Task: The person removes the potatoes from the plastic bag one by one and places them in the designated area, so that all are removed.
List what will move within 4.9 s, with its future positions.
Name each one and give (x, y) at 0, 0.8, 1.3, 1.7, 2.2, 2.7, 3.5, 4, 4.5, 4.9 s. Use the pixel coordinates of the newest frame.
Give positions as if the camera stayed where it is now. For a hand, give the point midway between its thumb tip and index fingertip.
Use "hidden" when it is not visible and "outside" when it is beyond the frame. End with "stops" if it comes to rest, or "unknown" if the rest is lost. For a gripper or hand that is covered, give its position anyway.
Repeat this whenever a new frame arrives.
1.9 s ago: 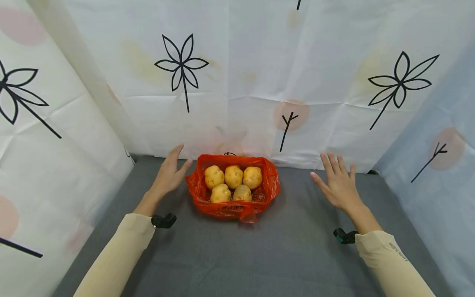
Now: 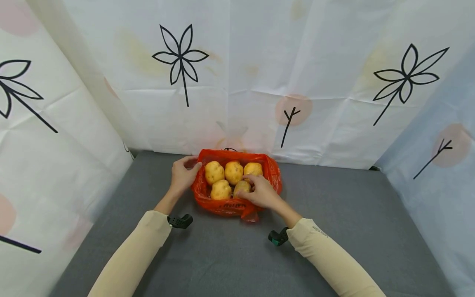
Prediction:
brownish yellow potato: (242, 190) (243, 186) (256, 175) (283, 168) (291, 173) stops
right hand: (238, 186) (237, 183) (251, 171) (279, 162) (288, 165) (287, 168) (292, 169) (290, 167) (291, 166) (293, 162)

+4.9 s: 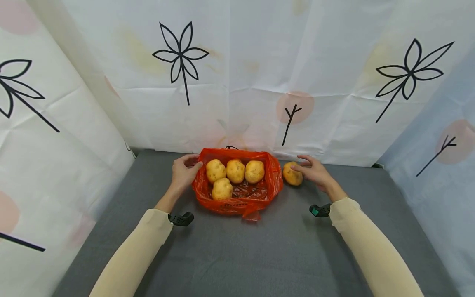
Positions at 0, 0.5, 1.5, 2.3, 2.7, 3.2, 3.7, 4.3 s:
yellow potato: (255, 172) (255, 172) (254, 171) (254, 171) (256, 167) (274, 166) (303, 165) (314, 172)
right hand: (295, 160) (285, 153) (250, 165) (248, 167) (250, 166) (270, 164) (301, 163) (312, 170)

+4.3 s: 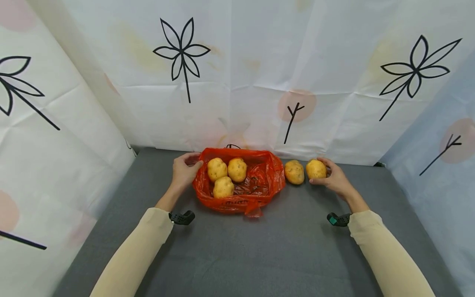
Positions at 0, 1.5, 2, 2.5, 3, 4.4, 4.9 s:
right hand: (314, 169) (310, 171) (312, 170) (309, 162) (280, 162) (237, 169) (233, 166)

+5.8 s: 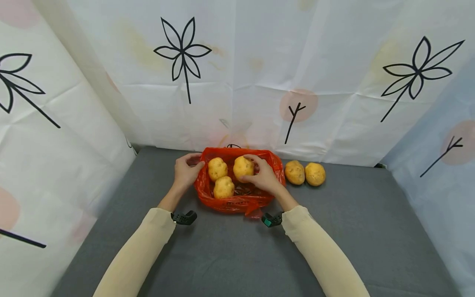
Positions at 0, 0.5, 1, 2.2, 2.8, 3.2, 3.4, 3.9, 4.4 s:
yellow potato: (243, 168) (256, 166) (287, 165) (339, 172) (337, 176) stops
right hand: (240, 167) (254, 165) (286, 164) (340, 166) (340, 172) (338, 172) (339, 171) (338, 170) (322, 168)

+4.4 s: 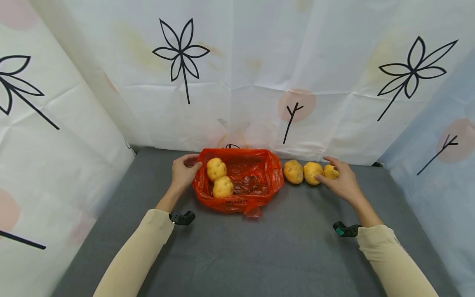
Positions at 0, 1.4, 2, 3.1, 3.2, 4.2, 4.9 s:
yellow potato: (223, 187) (223, 187) (223, 188) (226, 186) (230, 184) (271, 179) (301, 187)
right hand: (320, 167) (237, 177) (221, 186) (222, 184) (225, 182) (271, 176) (301, 183)

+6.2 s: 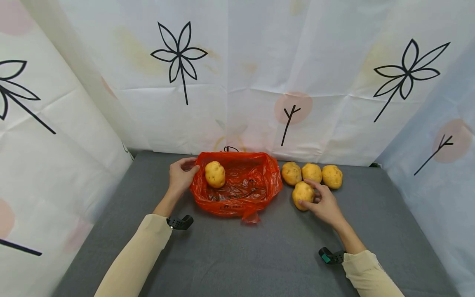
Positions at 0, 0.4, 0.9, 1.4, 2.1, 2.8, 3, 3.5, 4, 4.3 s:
right hand: (302, 191) (302, 191) (302, 191) (306, 188) (289, 178) (265, 174) (260, 172) (247, 167) (231, 167) (224, 168)

